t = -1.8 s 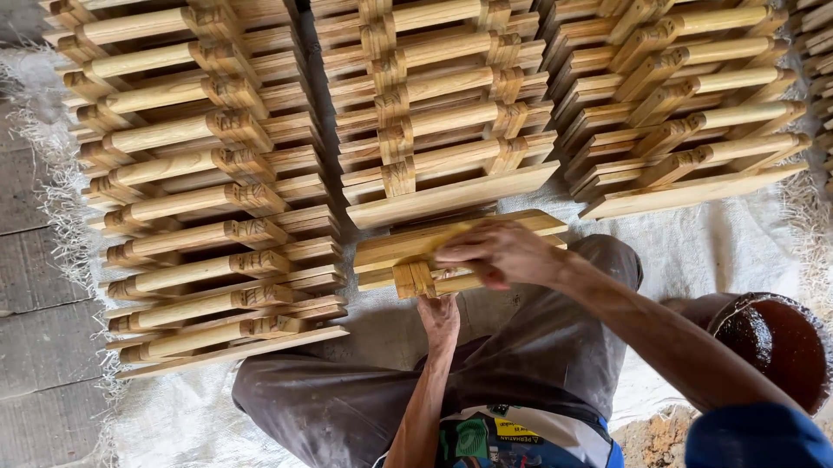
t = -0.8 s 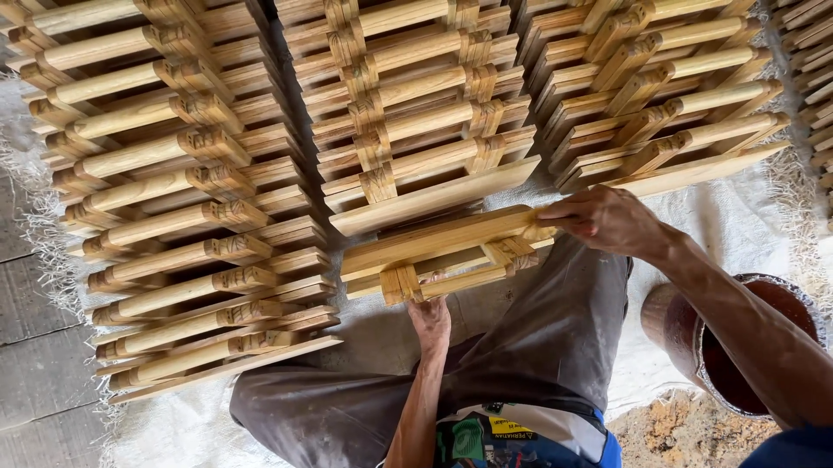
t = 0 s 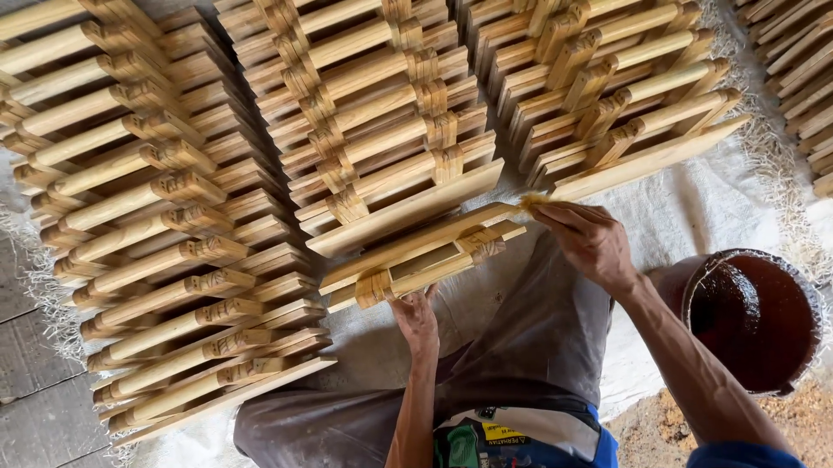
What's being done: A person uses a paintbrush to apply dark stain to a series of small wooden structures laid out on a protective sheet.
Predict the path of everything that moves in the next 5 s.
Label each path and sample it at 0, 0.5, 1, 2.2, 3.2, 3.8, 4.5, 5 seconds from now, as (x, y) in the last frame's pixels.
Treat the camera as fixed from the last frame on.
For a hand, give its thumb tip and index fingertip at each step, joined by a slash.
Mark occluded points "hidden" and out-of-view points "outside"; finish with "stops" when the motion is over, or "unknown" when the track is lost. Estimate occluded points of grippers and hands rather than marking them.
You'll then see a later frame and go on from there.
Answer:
paintbrush with reddish-brown handle: (562, 212) (505, 267) (481, 282) (515, 210) (547, 201) (831, 316) outside outside
wooden float with handle: (423, 257) (429, 262) (419, 261) (405, 229) (438, 230) (466, 229) (796, 179) (672, 164)
left hand: (439, 301)/(421, 294) (422, 311)/(411, 289) (418, 280)/(390, 273) (406, 250)/(376, 269) (427, 242)/(401, 215) (440, 250)/(437, 220) (748, 177)/(745, 167) (663, 149)/(668, 126)
right hand: (546, 225)/(533, 216) (470, 276)/(454, 273) (475, 295)/(436, 306) (498, 218)/(489, 212) (533, 195)/(533, 181) (794, 284)/(803, 269) outside outside

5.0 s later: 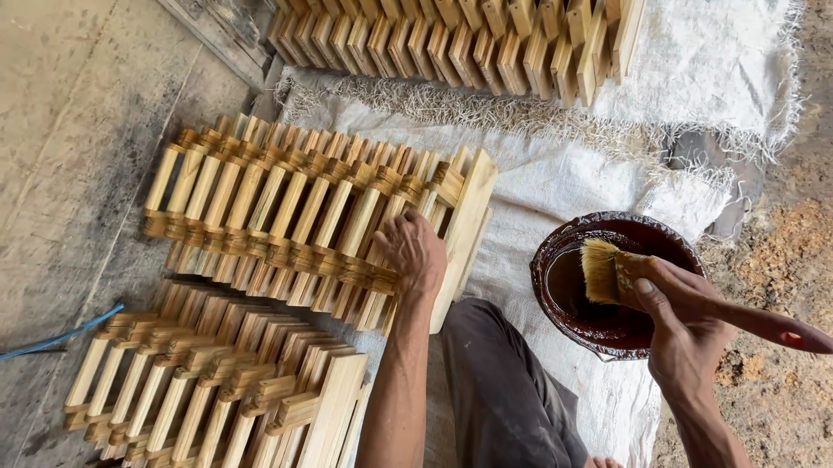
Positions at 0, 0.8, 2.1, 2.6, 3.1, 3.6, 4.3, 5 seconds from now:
paintbrush with reddish-brown handle: (690, 296) (713, 337) (664, 282) (678, 273) (652, 251) (631, 254) (655, 282) outside
left hand: (428, 231)/(414, 216) (289, 405)/(240, 395) unknown
right hand: (643, 285)/(657, 263) (670, 323)/(687, 301) (655, 279)/(650, 265) (655, 267)/(647, 259) (633, 259)/(635, 241) (611, 267)/(617, 255) (633, 281)/(649, 276) outside

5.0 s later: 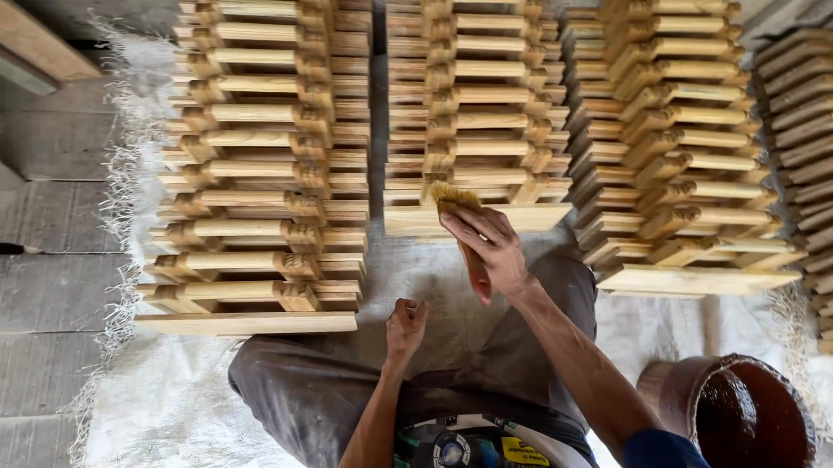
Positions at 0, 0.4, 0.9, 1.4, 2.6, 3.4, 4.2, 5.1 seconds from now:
paintbrush with reddish-brown handle: (466, 241) (453, 235) (465, 229) (441, 235) (396, 205) (446, 210) (514, 205) (598, 198)
left hand: (427, 305)/(416, 310) (430, 302)/(420, 305) (433, 302)/(421, 305) (431, 299)/(420, 304) (434, 312)/(435, 306) (426, 307)/(417, 308) stops
right hand: (484, 293)/(446, 219) (448, 235)/(436, 216) (448, 242)/(441, 208) (433, 227)/(420, 214) (390, 217)/(388, 218) (436, 212)/(432, 215) (511, 211)/(487, 214) (587, 200)/(579, 206)

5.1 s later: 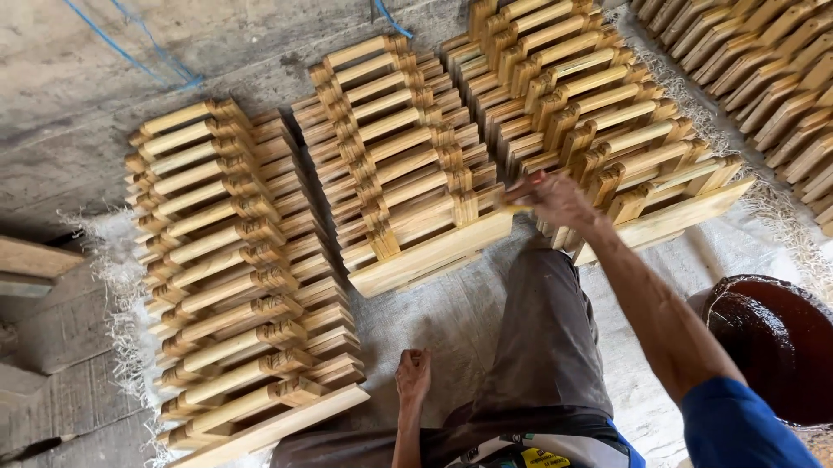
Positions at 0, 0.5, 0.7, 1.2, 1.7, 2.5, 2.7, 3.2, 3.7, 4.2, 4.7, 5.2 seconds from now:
paintbrush with reddish-brown handle: (523, 192) (524, 196) (483, 215) (498, 235) (820, 320) (800, 348) (782, 356) (755, 288) (494, 244) (501, 245) (417, 250) (395, 251)
right hand: (516, 198)/(509, 207) (522, 205)/(506, 202) (488, 216)/(469, 212) (498, 243)/(478, 226) (804, 306)/(800, 304) (788, 344)/(794, 330) (771, 354)/(780, 356) (724, 285)/(725, 261) (489, 252)/(471, 233) (485, 241)/(478, 223) (415, 257)/(397, 237) (390, 248)/(378, 237)

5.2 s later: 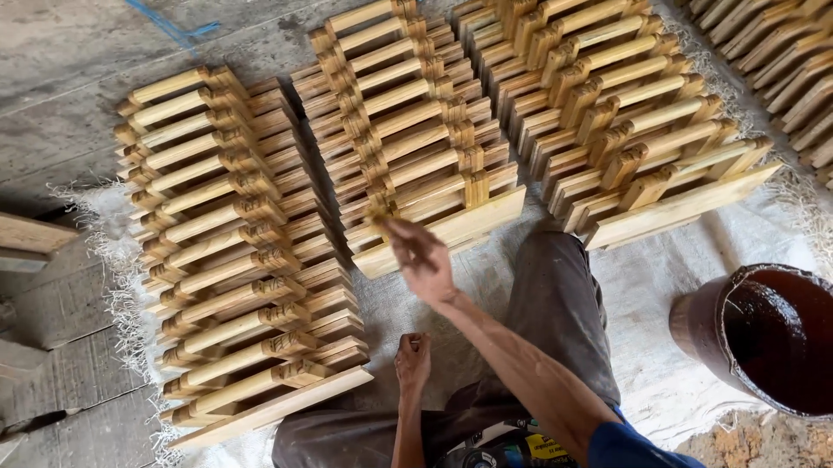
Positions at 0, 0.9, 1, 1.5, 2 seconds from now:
paintbrush with reddish-brown handle: (401, 239) (537, 189) (540, 186) (447, 253) (394, 246)
right hand: (396, 235)/(384, 224) (526, 188)/(536, 173) (529, 181)/(534, 172) (426, 250)/(421, 236) (389, 269)/(370, 251)

